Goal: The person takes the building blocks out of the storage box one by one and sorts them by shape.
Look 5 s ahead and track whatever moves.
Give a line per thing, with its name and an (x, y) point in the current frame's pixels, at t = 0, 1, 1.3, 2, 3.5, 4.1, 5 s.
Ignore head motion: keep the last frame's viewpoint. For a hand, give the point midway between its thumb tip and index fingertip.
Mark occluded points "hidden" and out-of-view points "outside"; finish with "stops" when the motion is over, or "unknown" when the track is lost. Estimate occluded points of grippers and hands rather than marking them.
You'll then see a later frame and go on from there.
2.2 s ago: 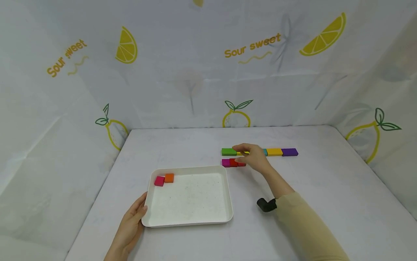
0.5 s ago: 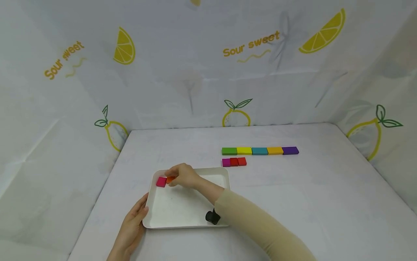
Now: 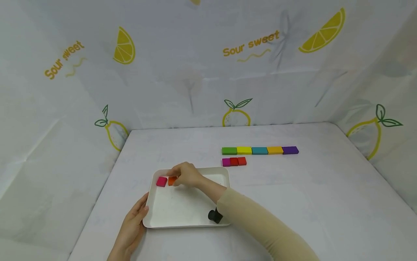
orange square block: (173, 181) (172, 182) (178, 161) (237, 152) (250, 161) stops
right hand: (174, 181) (175, 181) (182, 161) (242, 150) (255, 159) (254, 158) (187, 161)

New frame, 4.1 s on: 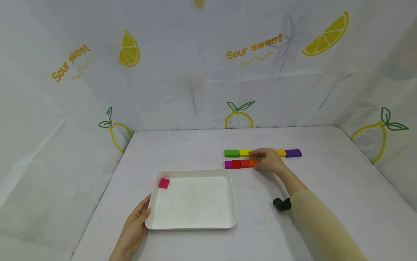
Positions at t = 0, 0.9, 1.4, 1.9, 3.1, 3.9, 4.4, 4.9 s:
pink square block: (164, 183) (164, 183) (164, 183) (164, 183) (165, 183) (167, 185) (174, 164) (217, 155)
right hand: (257, 160) (189, 163) (168, 179) (170, 181) (168, 186) (171, 184) (179, 163) (222, 153)

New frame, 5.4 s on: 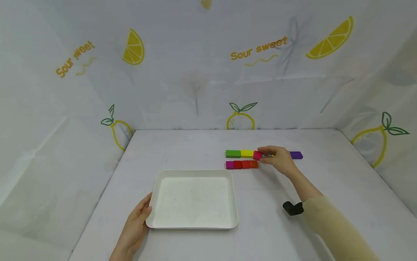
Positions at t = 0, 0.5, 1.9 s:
pink square block: (257, 155) (265, 164) (263, 165)
right hand: (265, 155) (272, 163) (270, 162)

